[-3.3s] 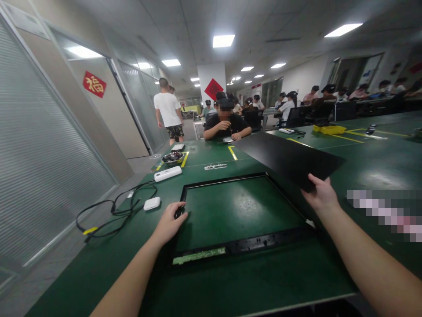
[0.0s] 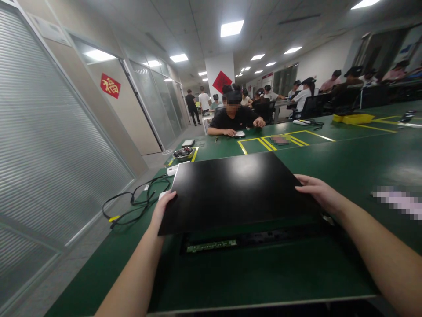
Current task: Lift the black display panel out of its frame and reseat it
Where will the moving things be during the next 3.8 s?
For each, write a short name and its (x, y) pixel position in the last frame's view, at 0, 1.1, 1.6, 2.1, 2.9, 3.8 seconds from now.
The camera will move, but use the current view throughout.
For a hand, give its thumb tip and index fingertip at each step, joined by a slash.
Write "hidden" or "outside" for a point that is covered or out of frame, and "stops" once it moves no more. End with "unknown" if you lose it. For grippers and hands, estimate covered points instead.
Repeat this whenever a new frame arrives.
black display panel: (236, 191) (242, 199) (247, 202) stops
left hand: (179, 193)/(183, 187) (189, 199)/(186, 189) (196, 203)/(191, 193) unknown
right hand: (296, 189)/(291, 178) (291, 194)/(292, 191) (297, 193)/(297, 191) stops

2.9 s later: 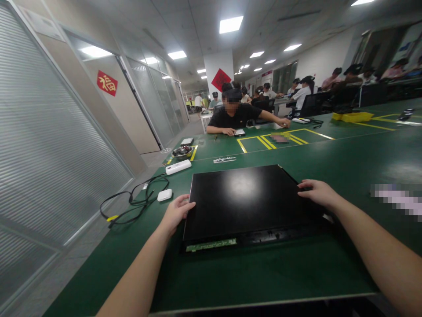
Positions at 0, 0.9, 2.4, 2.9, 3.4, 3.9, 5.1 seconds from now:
left hand: (197, 204)/(192, 198) (197, 205)/(196, 203) (206, 240)/(211, 234) (205, 240)/(211, 235) (203, 240)/(211, 232) (203, 241)/(210, 231) (194, 206)/(190, 199)

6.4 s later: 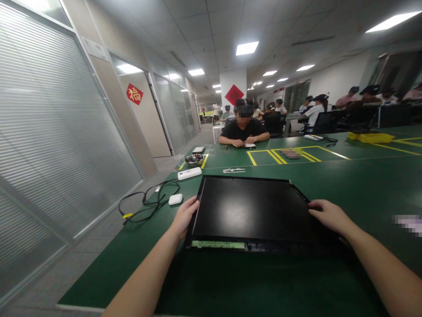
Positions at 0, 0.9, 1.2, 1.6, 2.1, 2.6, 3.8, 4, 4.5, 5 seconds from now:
black display panel: (256, 208) (257, 207) (257, 207) (257, 207) (256, 203) (260, 205) (302, 165) (312, 162) (332, 175) (349, 186)
left hand: (202, 202)/(204, 196) (205, 205)/(203, 197) (206, 204)/(205, 197) (203, 202)/(208, 195) (204, 209)/(208, 193) (203, 210)/(207, 194) (199, 198)/(206, 201) (201, 199)/(206, 201) (207, 205)/(208, 202) (209, 207)/(208, 203)
right hand: (310, 209)/(307, 208) (310, 209)/(307, 208) (310, 209)/(307, 208) (310, 209)/(307, 208) (306, 204)/(307, 203) (308, 201)/(309, 203) (358, 189)/(354, 183) (361, 190)/(366, 180) unknown

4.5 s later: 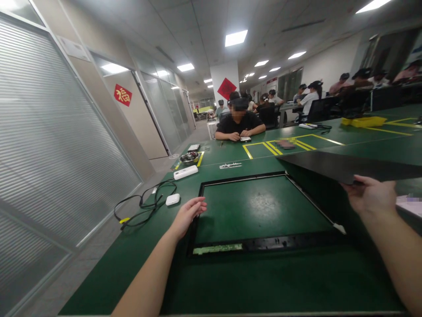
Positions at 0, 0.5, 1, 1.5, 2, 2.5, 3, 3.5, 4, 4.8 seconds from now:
black display panel: (328, 162) (344, 171) (341, 170) (328, 162) (272, 171) (250, 189) (242, 197) (240, 199) (246, 203) (249, 204)
left hand: (204, 202)/(204, 199) (205, 204)/(205, 200) (205, 205)/(206, 201) (205, 205)/(205, 201) (200, 200)/(201, 196) (193, 201)/(194, 195) (189, 204)/(185, 199) (186, 202)/(187, 188) (194, 204)/(191, 194) (196, 205)/(196, 194)

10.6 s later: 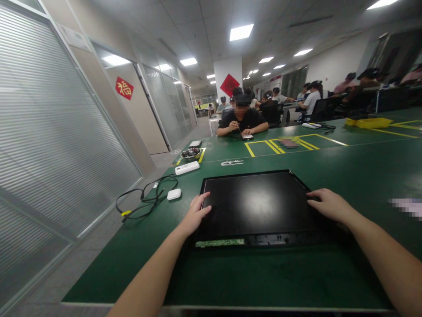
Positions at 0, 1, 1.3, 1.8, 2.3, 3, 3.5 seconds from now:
left hand: (209, 206)/(210, 194) (201, 205)/(198, 195) (200, 207)/(199, 201) stops
right hand: (308, 200)/(305, 198) (314, 200)/(306, 192) (309, 198)/(306, 194) (321, 202)/(306, 194) (322, 205)/(304, 195) (314, 199)/(305, 194) (313, 198)/(306, 194)

